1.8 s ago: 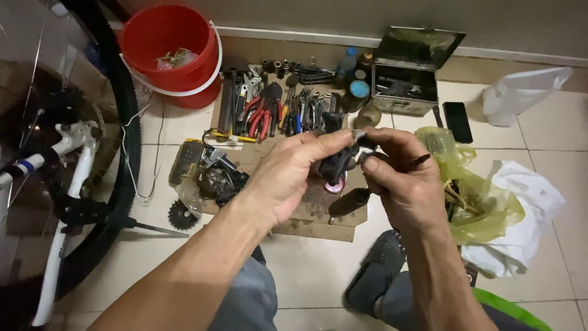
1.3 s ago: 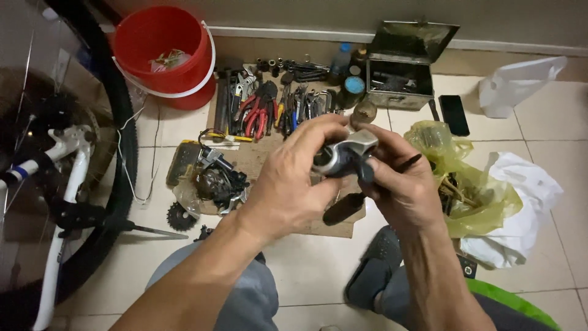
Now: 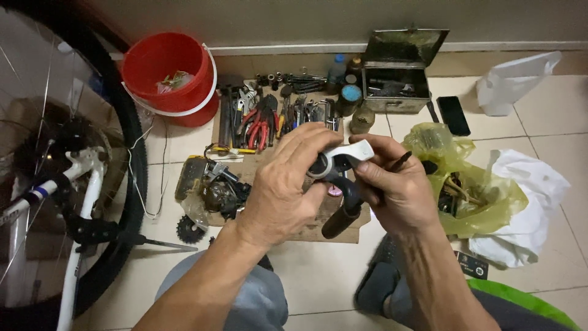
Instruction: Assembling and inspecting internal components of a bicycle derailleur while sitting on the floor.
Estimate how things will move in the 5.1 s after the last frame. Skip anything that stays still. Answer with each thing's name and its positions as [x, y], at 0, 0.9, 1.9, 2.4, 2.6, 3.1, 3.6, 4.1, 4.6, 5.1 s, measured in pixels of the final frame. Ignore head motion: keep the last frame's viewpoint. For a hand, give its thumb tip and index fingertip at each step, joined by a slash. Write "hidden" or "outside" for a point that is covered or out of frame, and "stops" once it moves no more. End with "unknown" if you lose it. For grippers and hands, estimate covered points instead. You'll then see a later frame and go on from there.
black and silver gear shifter: [338, 167] [334, 162] [329, 153] [325, 148] [325, 148] [324, 148] [316, 155] [320, 152] stops
wooden-handled screwdriver: [349, 213] [351, 222] [362, 188] [360, 190] [360, 191] [359, 196] [361, 195] [347, 213] [346, 213] [356, 209]
left hand: [314, 186]/[336, 137] [344, 185]/[330, 140] [313, 139]/[331, 142] [309, 133]/[329, 145] [308, 132]/[329, 145] [304, 131]/[322, 139] [314, 129]/[318, 148] [314, 137]/[315, 144] [309, 131]/[318, 141] [307, 123]/[325, 148]
right hand: [356, 165]/[353, 141] [391, 173]/[345, 141] [328, 183]/[345, 154] [326, 186]/[342, 153] [324, 187]/[338, 154] [330, 182]/[336, 165] [335, 176]/[336, 166] [328, 183]/[329, 170] [327, 184]/[334, 172] [363, 150]/[361, 130]

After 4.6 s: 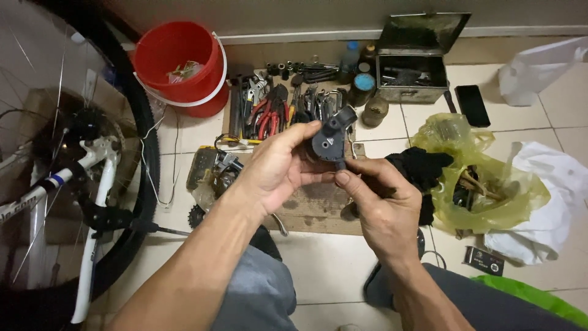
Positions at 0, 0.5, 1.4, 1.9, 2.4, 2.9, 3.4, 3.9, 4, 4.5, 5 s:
black and silver gear shifter: [330, 141] [330, 139] [336, 145] [346, 153] [353, 165] [353, 166] [346, 157] [340, 156] stops
wooden-handled screwdriver: [356, 206] [367, 202] [363, 215] [359, 224] [357, 221] [368, 226] [374, 220] stops
left hand: [319, 120]/[329, 131] [317, 112]/[335, 139] [338, 139]/[342, 139] [351, 165]/[352, 143] [357, 190]/[364, 146] [359, 183]/[366, 141] [332, 139]/[345, 146] [327, 133]/[347, 141] [326, 131]/[344, 142] [326, 135]/[348, 141] [330, 135]/[342, 129]
right hand: [337, 176]/[344, 163] [375, 141]/[374, 120] [390, 134]/[366, 134] [385, 152]/[371, 135] [392, 151]/[378, 144] [396, 146]/[382, 141] [370, 166]/[377, 139] [375, 161]/[374, 127] [374, 161]/[373, 127] [371, 163]/[371, 134] [374, 166]/[373, 136]

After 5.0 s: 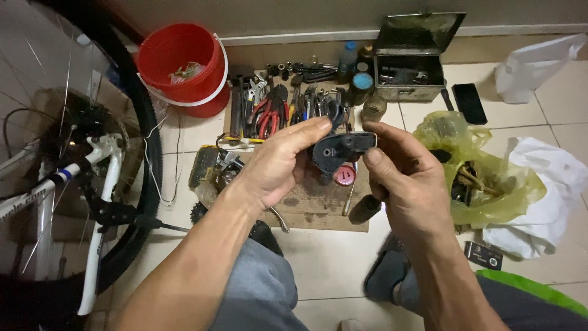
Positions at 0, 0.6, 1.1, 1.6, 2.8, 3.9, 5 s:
black and silver gear shifter: [336, 148] [335, 131] [340, 138] [347, 143] [356, 156] [334, 145] [336, 144]
wooden-handled screwdriver: [370, 204] [372, 205] [367, 207] [363, 208] [362, 211] [354, 212] [357, 214]
left hand: [327, 126]/[339, 121] [341, 155]/[341, 113] [343, 161]/[341, 122] [349, 175]/[353, 124] [345, 166]/[360, 138] [318, 119]/[341, 126] [320, 116]/[330, 129]
right hand: [370, 154]/[368, 126] [363, 161]/[364, 152] [355, 167]/[352, 169] [364, 160]/[357, 179] [362, 169]/[355, 181] [346, 179]/[350, 175] [349, 171]/[352, 171]

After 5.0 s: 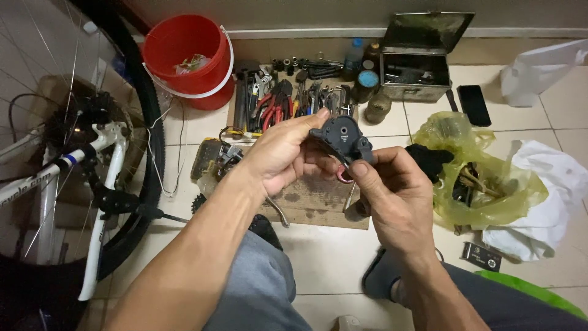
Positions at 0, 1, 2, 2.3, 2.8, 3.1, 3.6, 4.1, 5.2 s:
black and silver gear shifter: [343, 138] [341, 136] [341, 133] [341, 134] [344, 134] [344, 135] [343, 136] [339, 151] [354, 149]
wooden-handled screwdriver: [361, 208] [358, 210] [366, 210] [366, 209] [366, 207] [366, 208] [362, 211] [352, 226] hidden
left hand: [328, 109]/[337, 123] [326, 107]/[337, 120] [316, 111]/[333, 112] [318, 113]/[335, 110] [318, 117]/[334, 116] [318, 118]/[334, 118] [326, 113]/[343, 104] [347, 121]/[348, 126] [375, 146]/[365, 157]
right hand: [355, 165]/[357, 165] [351, 171]/[356, 163] [365, 162]/[372, 146] [365, 160]/[373, 144] [367, 158]/[372, 142] [370, 160]/[375, 142] [352, 172]/[361, 153] [350, 167]/[338, 175] [348, 169]/[362, 182]

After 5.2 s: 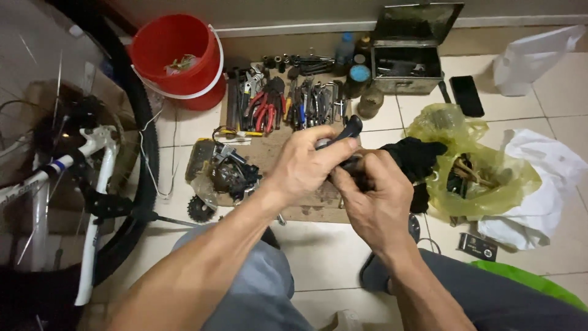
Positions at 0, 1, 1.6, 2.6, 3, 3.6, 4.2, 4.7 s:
black and silver gear shifter: [342, 145] [355, 149] [349, 152] [341, 140] [342, 138] [342, 138] [340, 135] [344, 128]
wooden-handled screwdriver: hidden hidden hidden [388, 187] [369, 206] [365, 209] [363, 211] [359, 215]
left hand: [362, 141]/[353, 152] [364, 182]/[367, 121] [342, 186]/[351, 117] [346, 156]/[347, 109] [343, 153]/[346, 114] [340, 152]/[342, 116] [329, 128]/[332, 126] [331, 121]/[339, 119]
right hand: [337, 165]/[351, 178] [356, 164]/[367, 173] [373, 170]/[375, 167] [353, 168]/[361, 152] [359, 172]/[366, 157] [361, 170]/[367, 157] [361, 168]/[362, 152] [370, 164]/[365, 152]

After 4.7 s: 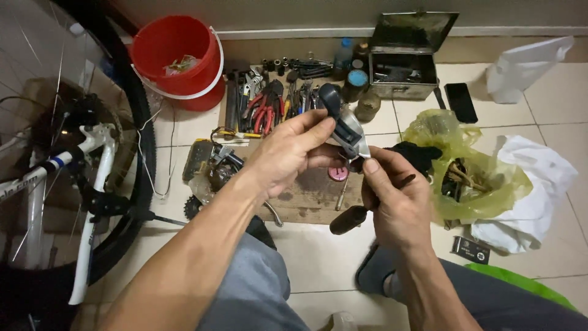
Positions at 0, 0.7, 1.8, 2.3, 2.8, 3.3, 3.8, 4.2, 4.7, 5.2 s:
black and silver gear shifter: [344, 129] [343, 139] [352, 161] [352, 158] stops
wooden-handled screwdriver: [357, 214] [355, 214] [359, 225] [357, 219] [360, 212] [361, 212] [363, 210] [364, 208] [362, 214] [371, 208]
left hand: [332, 121]/[339, 119] [349, 157]/[351, 118] [350, 186]/[359, 136] [353, 180]/[358, 128] [357, 174]/[354, 123] [359, 176]/[354, 119] [356, 179]/[351, 126] [353, 178]/[350, 124] [351, 158]/[348, 131] [347, 163]/[347, 128]
right hand: [369, 164]/[364, 152] [360, 168]/[363, 146] [394, 171]/[369, 160] [382, 170]/[365, 162] [372, 167]/[362, 160] [370, 164]/[364, 159] [370, 169]/[365, 162] [368, 172]/[363, 162] [373, 166]/[364, 162] [366, 174]/[367, 160]

